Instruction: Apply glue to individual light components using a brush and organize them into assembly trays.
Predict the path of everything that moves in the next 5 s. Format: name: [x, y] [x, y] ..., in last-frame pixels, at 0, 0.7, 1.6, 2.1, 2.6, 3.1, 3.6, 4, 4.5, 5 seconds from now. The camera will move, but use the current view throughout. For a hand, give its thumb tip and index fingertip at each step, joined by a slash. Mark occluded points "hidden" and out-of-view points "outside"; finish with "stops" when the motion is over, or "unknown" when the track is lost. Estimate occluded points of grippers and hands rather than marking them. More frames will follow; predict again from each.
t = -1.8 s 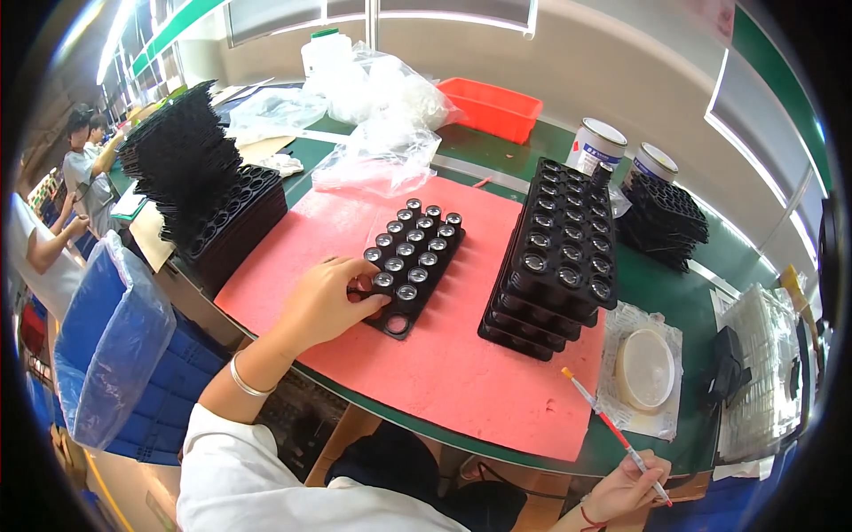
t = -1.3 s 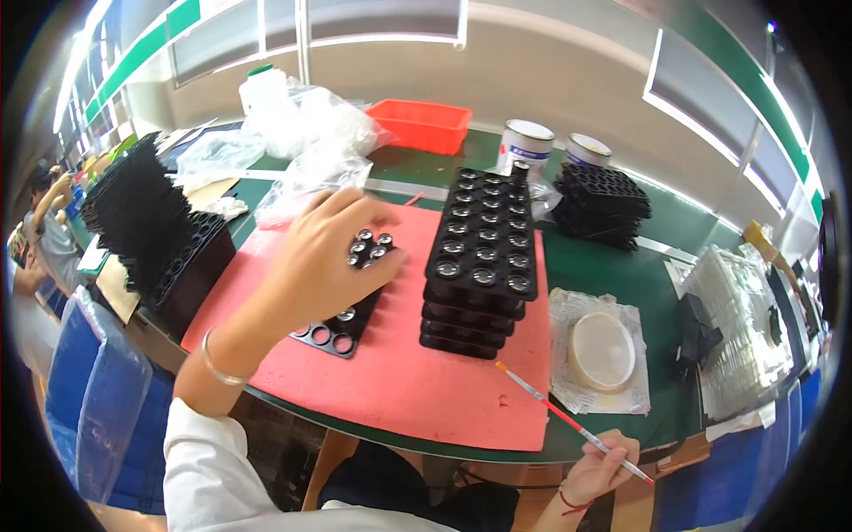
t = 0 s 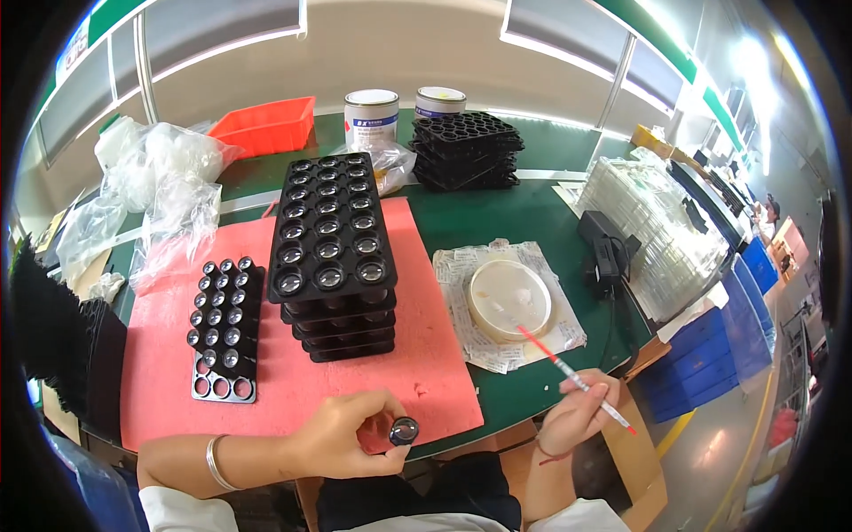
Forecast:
red-handled glue brush: [570, 372] [587, 362] [522, 395] [527, 390] [537, 369] [533, 365] [526, 374] [536, 387] [587, 407] [603, 403]
black cylindrical light component: [403, 431] [401, 394] [395, 378] [398, 376] [302, 423] [192, 360] hidden hidden hidden hidden
black perforated plastic tray: [328, 223] [328, 223] [328, 223] [328, 223] [328, 223] [328, 223] [328, 223] [322, 218] [462, 107] [470, 130]
left hand: [403, 453]/[401, 425] [404, 419]/[401, 394] [403, 403]/[395, 386] [396, 396]/[408, 372] [309, 427]/[294, 397] [203, 374]/[190, 360] [225, 307]/[180, 254] [384, 212]/[298, 150] [497, 131]/[469, 75] [475, 131]/[468, 115]
right hand: [600, 383]/[582, 383] [617, 354]/[597, 365] [604, 397]/[579, 402] [601, 388]/[576, 395] [606, 378]/[586, 387] [604, 374]/[583, 387] [597, 383]/[572, 391] [601, 394]/[578, 397] [643, 415]/[624, 419] [651, 418]/[631, 418]

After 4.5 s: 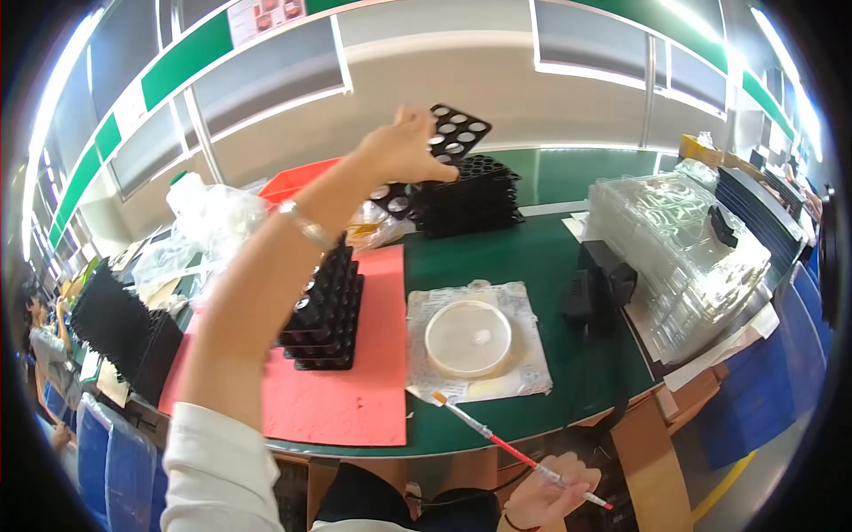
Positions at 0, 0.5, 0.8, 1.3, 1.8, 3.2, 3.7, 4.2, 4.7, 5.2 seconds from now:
red-handled glue brush: [522, 458] [554, 457] [533, 459] [516, 450] [528, 429] [474, 414] [451, 423] [450, 423] [472, 415] [468, 413]
black perforated plastic tray: [426, 160] [470, 175] [463, 173] stops
black cylindrical light component: hidden hidden hidden [265, 312] [292, 411] [331, 389] [331, 388] [333, 386] [297, 416] [247, 378]
left hand: [448, 179]/[426, 129] [463, 177]/[461, 161] [451, 180]/[455, 149] [271, 335]/[247, 315] [295, 407]/[283, 389] [323, 402]/[333, 396] [323, 402]/[332, 394] [322, 398]/[339, 386] [290, 421]/[286, 397] [247, 389]/[237, 374]
right hand: [591, 482]/[570, 481] [612, 486]/[590, 482] [595, 487]/[573, 481] [572, 486]/[552, 489] [557, 468]/[553, 457] [533, 422]/[514, 429] [505, 435]/[496, 434] [497, 439]/[492, 437] [524, 434]/[512, 441] [523, 431]/[511, 442]

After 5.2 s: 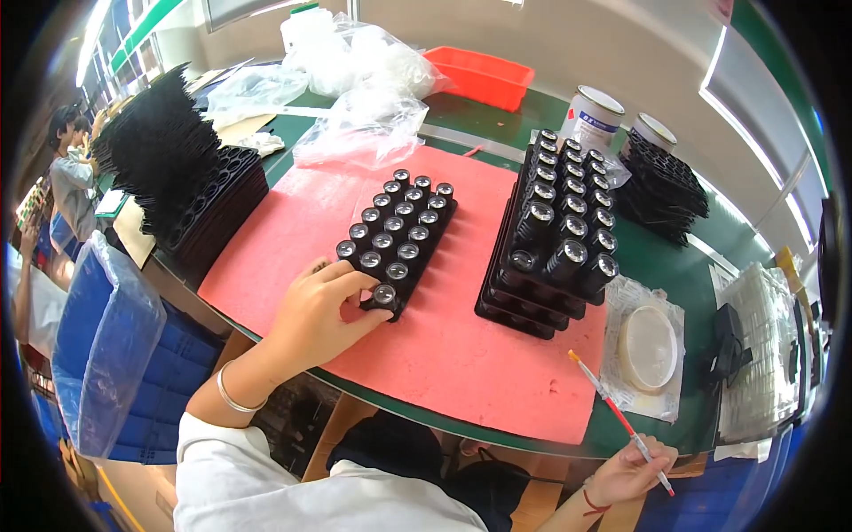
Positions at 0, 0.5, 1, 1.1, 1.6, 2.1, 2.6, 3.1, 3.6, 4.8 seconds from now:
red-handled glue brush: [623, 422] [617, 422] [616, 421] [618, 423] [619, 424] [671, 438] [660, 432] [660, 427] [609, 433] [626, 418]
black cylindrical light component: [535, 219] [535, 219] [535, 219] [535, 219] [535, 219] [530, 388] [519, 392] [532, 361] [534, 363] [349, 285]
left hand: [379, 314]/[371, 289] [379, 313]/[370, 289] [381, 312]/[367, 289] [382, 313]/[367, 288] [516, 244]/[503, 201] [513, 376]/[541, 363] [500, 403]/[529, 380] [524, 379]/[529, 358] [532, 384]/[530, 367] [351, 298]/[335, 275]
right hand: [671, 458]/[646, 461] [664, 460]/[644, 458] [662, 456]/[641, 459] [662, 456]/[641, 459] [665, 456]/[646, 455] [678, 452]/[674, 449] [683, 454]/[667, 453] [696, 470]/[675, 466] [667, 471]/[650, 465] [671, 455]/[646, 457]

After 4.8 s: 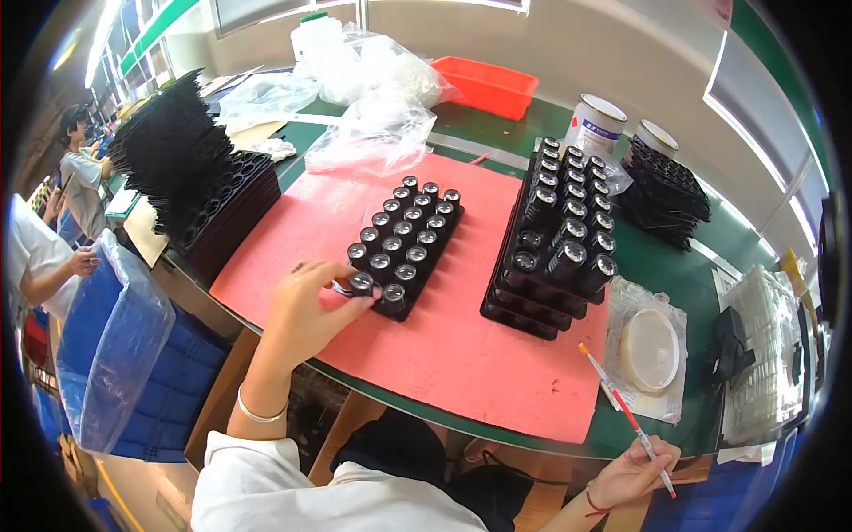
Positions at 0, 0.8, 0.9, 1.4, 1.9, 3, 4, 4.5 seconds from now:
red-handled glue brush: [628, 418] [621, 421] [625, 423] [629, 426] [615, 436] [617, 434] [627, 424] [624, 422]
black cylindrical light component: [567, 259] [567, 259] [567, 259] [561, 351] [543, 370] [543, 378] [346, 271] [348, 271]
left hand: [362, 297]/[347, 275] [412, 269]/[404, 241] [493, 272]/[479, 233] [543, 361]/[562, 327] [534, 391]/[538, 372] [533, 388]/[549, 374] [343, 288]/[333, 269] [248, 187]/[216, 152]

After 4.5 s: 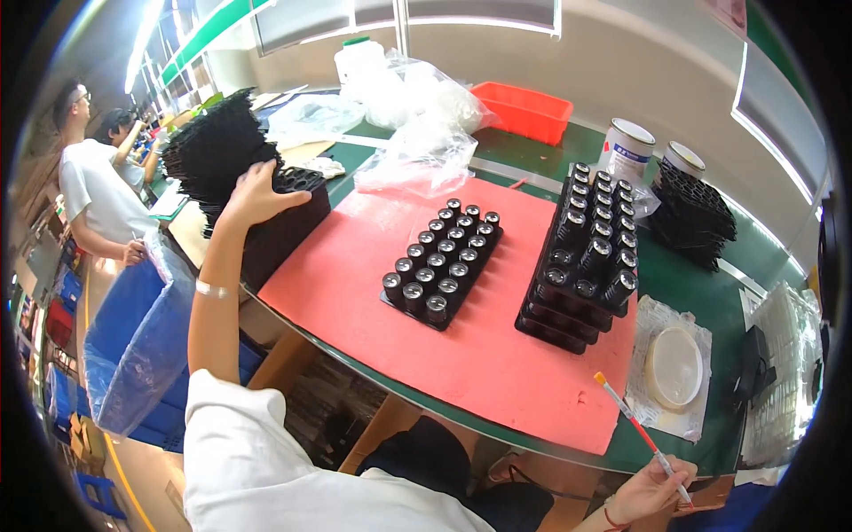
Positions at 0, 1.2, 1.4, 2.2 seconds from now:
black perforated plastic tray: [277, 203] [443, 257] stops
left hand: [301, 201]/[269, 166] [486, 254]/[444, 200] [487, 254]/[445, 198] [488, 256]/[447, 190]

